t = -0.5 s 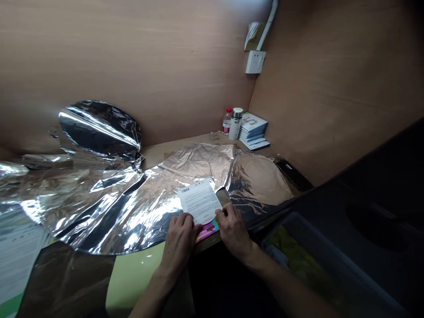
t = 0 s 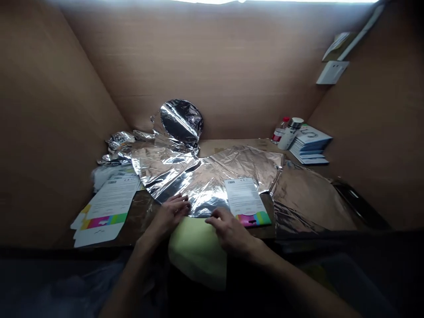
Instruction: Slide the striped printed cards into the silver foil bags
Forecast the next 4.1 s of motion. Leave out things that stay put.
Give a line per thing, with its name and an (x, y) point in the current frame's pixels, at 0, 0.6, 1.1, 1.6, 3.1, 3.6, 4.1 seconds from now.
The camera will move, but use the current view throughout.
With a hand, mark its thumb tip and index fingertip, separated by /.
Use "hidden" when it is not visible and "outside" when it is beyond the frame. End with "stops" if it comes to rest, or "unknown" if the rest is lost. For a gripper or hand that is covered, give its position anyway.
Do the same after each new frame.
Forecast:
white printed card sleeve with colored stripe: (246, 202) (246, 202) (242, 202) (243, 202) (266, 172) (322, 154) (331, 157)
large silver foil balloon: (219, 177) (219, 177) (219, 177) (219, 177) (219, 177) (219, 177) (236, 171)
left hand: (189, 207)/(193, 203) (188, 212)/(193, 206) (189, 212)/(191, 204) (213, 211)/(220, 204) unknown
right hand: (217, 227)/(206, 222) (194, 226)/(192, 227) (251, 209)/(252, 212) (254, 212)/(251, 212) (313, 174)/(308, 182) (347, 140)/(339, 144) (355, 251)/(353, 248)

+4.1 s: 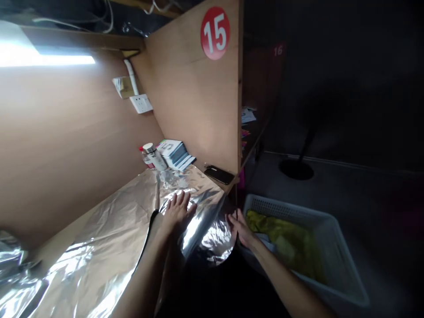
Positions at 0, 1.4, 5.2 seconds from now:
large silver foil balloon: (126, 238) (137, 217) (46, 297)
left hand: (194, 205)/(189, 194) (186, 185)/(181, 189) outside
right hand: (229, 214)/(232, 209) (202, 195)/(203, 171) outside

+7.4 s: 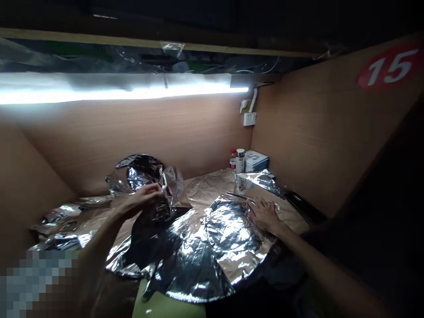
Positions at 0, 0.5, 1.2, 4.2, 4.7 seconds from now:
large silver foil balloon: (195, 247) (209, 244) (215, 248) (242, 224) (251, 249)
left hand: (167, 191)/(162, 196) (242, 276)/(244, 254) (176, 258)/(170, 264) (239, 220)/(235, 212) (245, 237)/(246, 235)
right hand: (247, 212)/(247, 199) (238, 214)/(239, 199) (227, 255)/(229, 229) (266, 197)/(269, 197) (257, 232)/(253, 236)

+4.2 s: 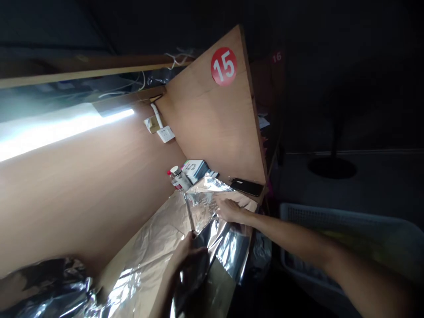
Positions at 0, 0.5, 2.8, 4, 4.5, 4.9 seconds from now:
large silver foil balloon: (209, 252) (219, 291) outside outside outside outside
left hand: (204, 250)/(200, 241) (206, 283)/(210, 273) unknown
right hand: (216, 206)/(219, 203) (215, 264)/(217, 267) outside outside outside outside

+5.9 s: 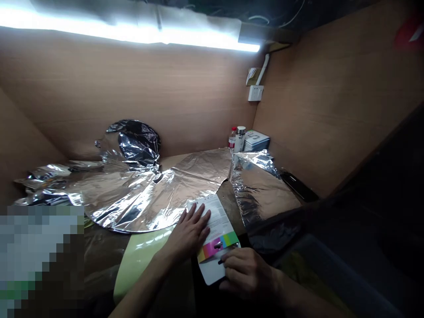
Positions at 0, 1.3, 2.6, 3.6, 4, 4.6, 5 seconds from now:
white printed card sleeve with colored stripe: (215, 236) (213, 228) (211, 215) (211, 212) (212, 213) (204, 215) (201, 214)
left hand: (208, 228)/(212, 212) (219, 267)/(215, 235) (211, 233)/(204, 248) (214, 228)/(211, 228) (212, 234)/(214, 240) (160, 253)/(165, 232) (166, 267)/(168, 236)
right hand: (222, 293)/(223, 279) (231, 251)/(221, 236) (227, 228)/(226, 228) (223, 255)/(214, 235) (223, 255)/(214, 233) (217, 235)/(209, 224) (184, 253)/(178, 257)

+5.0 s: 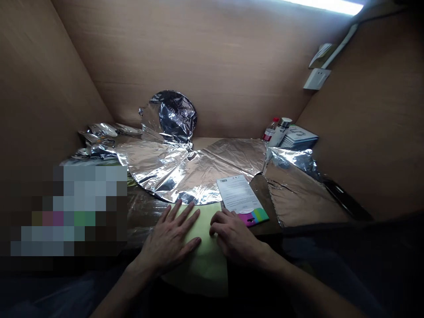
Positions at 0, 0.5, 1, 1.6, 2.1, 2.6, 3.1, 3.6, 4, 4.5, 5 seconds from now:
white printed card sleeve with colored stripe: (241, 201) (241, 201) (239, 200) (239, 200) (249, 197) (336, 135) hidden hidden hidden hidden hidden
large silver foil balloon: (215, 166) (215, 166) (215, 166) (215, 166) (215, 166) (215, 166) (215, 166) (232, 169) (235, 168) (240, 164) (229, 161)
left hand: (198, 240)/(202, 213) (198, 239)/(202, 212) (196, 236)/(202, 211) (208, 219)/(204, 201) (238, 216)/(243, 203) unknown
right hand: (217, 233)/(211, 234) (223, 213)/(222, 217) (253, 208)/(251, 211) (247, 210)/(252, 202) (262, 199)/(265, 195) (334, 141)/(326, 146) (362, 171)/(348, 175) (360, 251)/(357, 246) (370, 233)/(365, 247) (386, 238)/(372, 230) (358, 258)/(352, 245)

